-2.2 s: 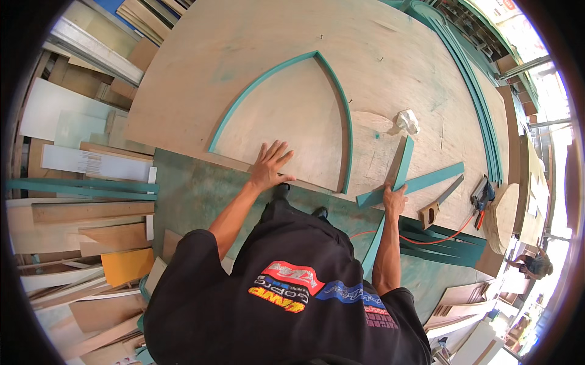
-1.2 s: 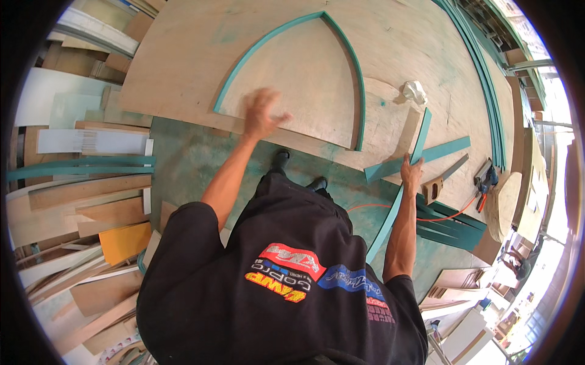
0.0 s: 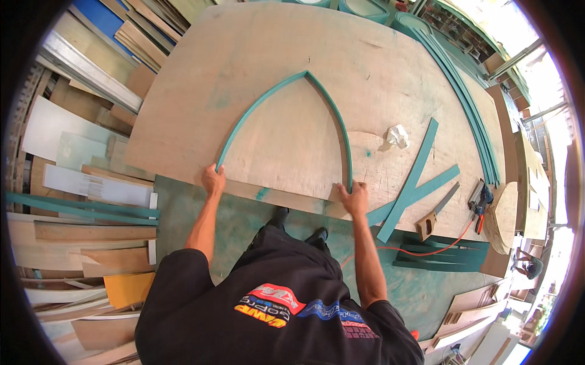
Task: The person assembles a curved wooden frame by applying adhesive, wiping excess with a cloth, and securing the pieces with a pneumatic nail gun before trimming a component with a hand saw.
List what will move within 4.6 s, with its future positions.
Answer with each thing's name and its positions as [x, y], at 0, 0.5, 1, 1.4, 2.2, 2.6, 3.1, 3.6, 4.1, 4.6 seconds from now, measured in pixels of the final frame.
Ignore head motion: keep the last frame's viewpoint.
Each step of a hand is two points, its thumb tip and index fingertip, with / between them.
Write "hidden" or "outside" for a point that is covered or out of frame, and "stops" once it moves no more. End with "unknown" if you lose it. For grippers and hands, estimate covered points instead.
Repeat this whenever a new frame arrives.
arched plywood panel with teal rim: [291, 141] [319, 148] [275, 112] [287, 111] [282, 179] [303, 164] [305, 161] [307, 157] [310, 158] [313, 154]
left hand: [221, 167]/[216, 169] [244, 189]/[241, 193] [148, 149]/[176, 125] [231, 134]/[221, 123] [228, 143]/[227, 153] [266, 120]/[261, 136] [293, 182]/[286, 157] [299, 208]/[299, 177] [360, 200]/[369, 183] [358, 190]/[364, 180]
right hand: [340, 184]/[354, 180] [384, 149]/[384, 152] [205, 144]/[212, 94] [222, 130]/[237, 75] [346, 191]/[344, 191] [367, 179]/[369, 188] [349, 209]/[352, 207] [330, 236]/[329, 235] [339, 253]/[342, 251] [316, 292]/[312, 294]

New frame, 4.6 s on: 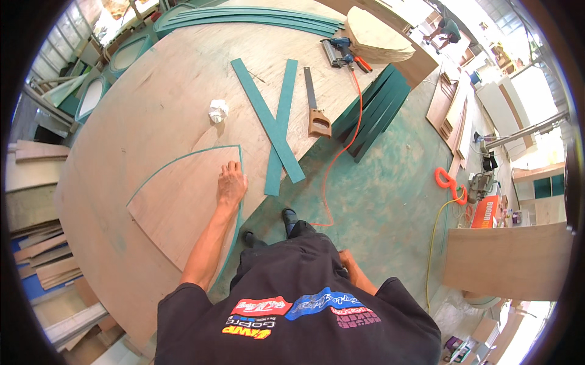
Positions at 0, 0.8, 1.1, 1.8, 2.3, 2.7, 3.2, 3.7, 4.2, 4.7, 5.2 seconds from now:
arched plywood panel with teal rim: [190, 203] [200, 198] [197, 200] [193, 214] [192, 216] [191, 210] [194, 208] [194, 211] stops
orange-handled pliers: [360, 61] [356, 63] [356, 61] [257, 155] [247, 164] stops
left hand: [244, 177]/[237, 167] [237, 188]/[224, 182] [242, 175]/[223, 174] [242, 169]/[221, 175] [239, 165]/[220, 175] [231, 173]/[218, 179] [230, 173]/[217, 181] [231, 172]/[214, 181] [232, 172]/[214, 179] stops
right hand: [332, 253]/[333, 257] [357, 77]/[363, 67] [355, 68]/[357, 65] [278, 150]/[267, 148] [269, 161]/[258, 155] [268, 158]/[262, 168] [256, 161]/[266, 169] [255, 159]/[267, 165] [257, 160]/[264, 177] [266, 183]/[253, 155] [267, 172]/[259, 161]

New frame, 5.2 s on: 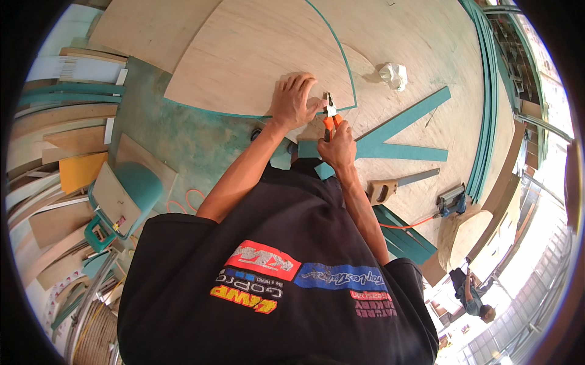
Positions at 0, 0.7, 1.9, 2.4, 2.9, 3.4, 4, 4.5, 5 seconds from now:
orange-handled pliers: [331, 118] [333, 120] [334, 115] [335, 118] [337, 119] [347, 119] [355, 211] [351, 199] [351, 212]
left hand: [328, 102]/[315, 81] [316, 97]/[318, 84] [322, 94]/[318, 82] [333, 100]/[320, 78] [334, 98]/[321, 75] [329, 100]/[319, 76] [329, 100]/[321, 76] [331, 99]/[324, 76] [313, 97]/[316, 83]
right hand: [326, 137]/[339, 127] [327, 142]/[339, 132] [334, 137]/[356, 117] [336, 138]/[356, 118] [335, 140]/[342, 125] [345, 141]/[338, 124] [350, 227]/[346, 213] [358, 199]/[356, 196] [345, 214]/[344, 211]

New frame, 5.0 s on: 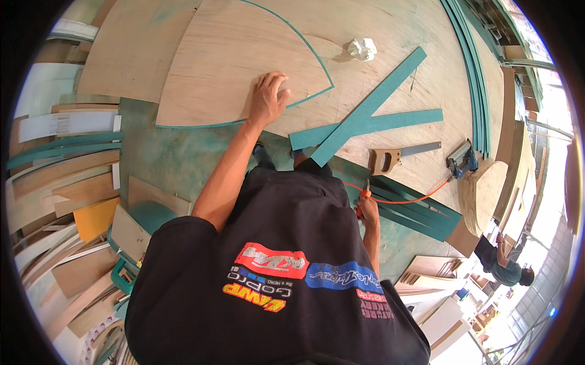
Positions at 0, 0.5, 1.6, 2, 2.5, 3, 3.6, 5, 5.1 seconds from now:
orange-handled pliers: [365, 196] [307, 113] [305, 115] [312, 110] [311, 108] [314, 105] [309, 110] [417, 146] [434, 162]
left hand: [289, 91]/[287, 78] [276, 72]/[269, 60] [274, 73]/[267, 62] [274, 73]/[268, 63] [274, 71]/[268, 62] [273, 72]/[268, 63] [275, 71]/[268, 62] [308, 95]/[282, 62] [306, 87]/[282, 61]
right hand: [359, 199]/[358, 198] [312, 124]/[316, 106] [307, 124]/[313, 107] [315, 121]/[319, 103] [319, 119]/[322, 101] [317, 122]/[319, 102] [315, 118]/[317, 96] [408, 144]/[421, 141] [426, 157]/[433, 163]

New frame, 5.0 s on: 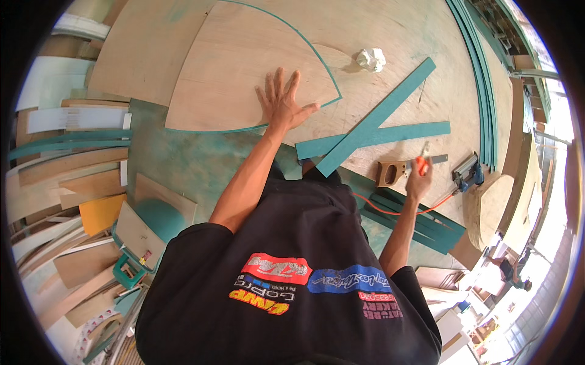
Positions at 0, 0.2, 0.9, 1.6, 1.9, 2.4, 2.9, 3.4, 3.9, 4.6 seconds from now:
arched plywood panel with teal rim: [249, 71] [252, 71] [248, 69] [248, 69] [256, 71] [240, 96] [275, 204] [240, 131] [225, 90] [243, 58]
orange-handled pliers: [422, 162] [438, 178] [441, 182] stops
left hand: [318, 105]/[295, 71] [317, 97]/[295, 70] [330, 113]/[313, 89] [230, 79]/[216, 73] [201, 63]/[194, 72] [197, 81]/[200, 96] [246, 206]/[243, 209] [187, 129]/[201, 150] [183, 70]/[183, 70] [201, 35]/[199, 34]
right hand: [414, 160]/[428, 158] [431, 173]/[437, 180] [435, 180]/[440, 184] [356, 125]/[367, 118] [338, 92]/[348, 100] [421, 160]/[408, 142] outside/[488, 310] [313, 177]/[313, 178] [289, 120]/[293, 131] [300, 81]/[308, 82]

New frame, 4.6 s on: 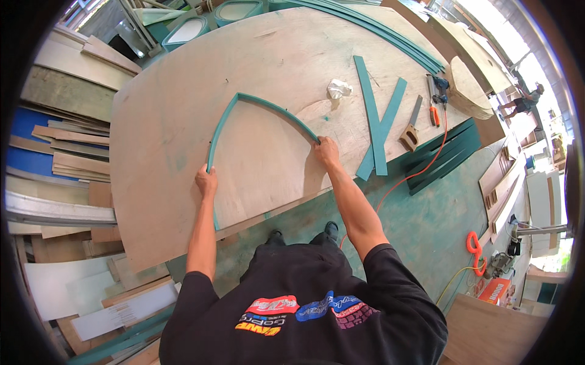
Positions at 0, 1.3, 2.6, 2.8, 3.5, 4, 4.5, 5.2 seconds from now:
long teal wooden strip: [372, 115] [373, 107] [299, 201] [291, 194] [297, 204] [302, 213] [292, 230] [306, 240]
left hand: [210, 168]/[206, 170] [210, 214]/[210, 215] [216, 219]/[215, 220] [214, 216]/[213, 219] [221, 222]/[217, 222] [204, 245]/[214, 244] [210, 241]/[218, 237] [220, 249]/[233, 248]
right hand: [312, 142]/[314, 139] [373, 151]/[381, 143] [360, 176]/[357, 169] [357, 164]/[354, 157] [361, 176]/[364, 167] [371, 192]/[376, 186] [366, 191]/[379, 187] [373, 205]/[382, 211]

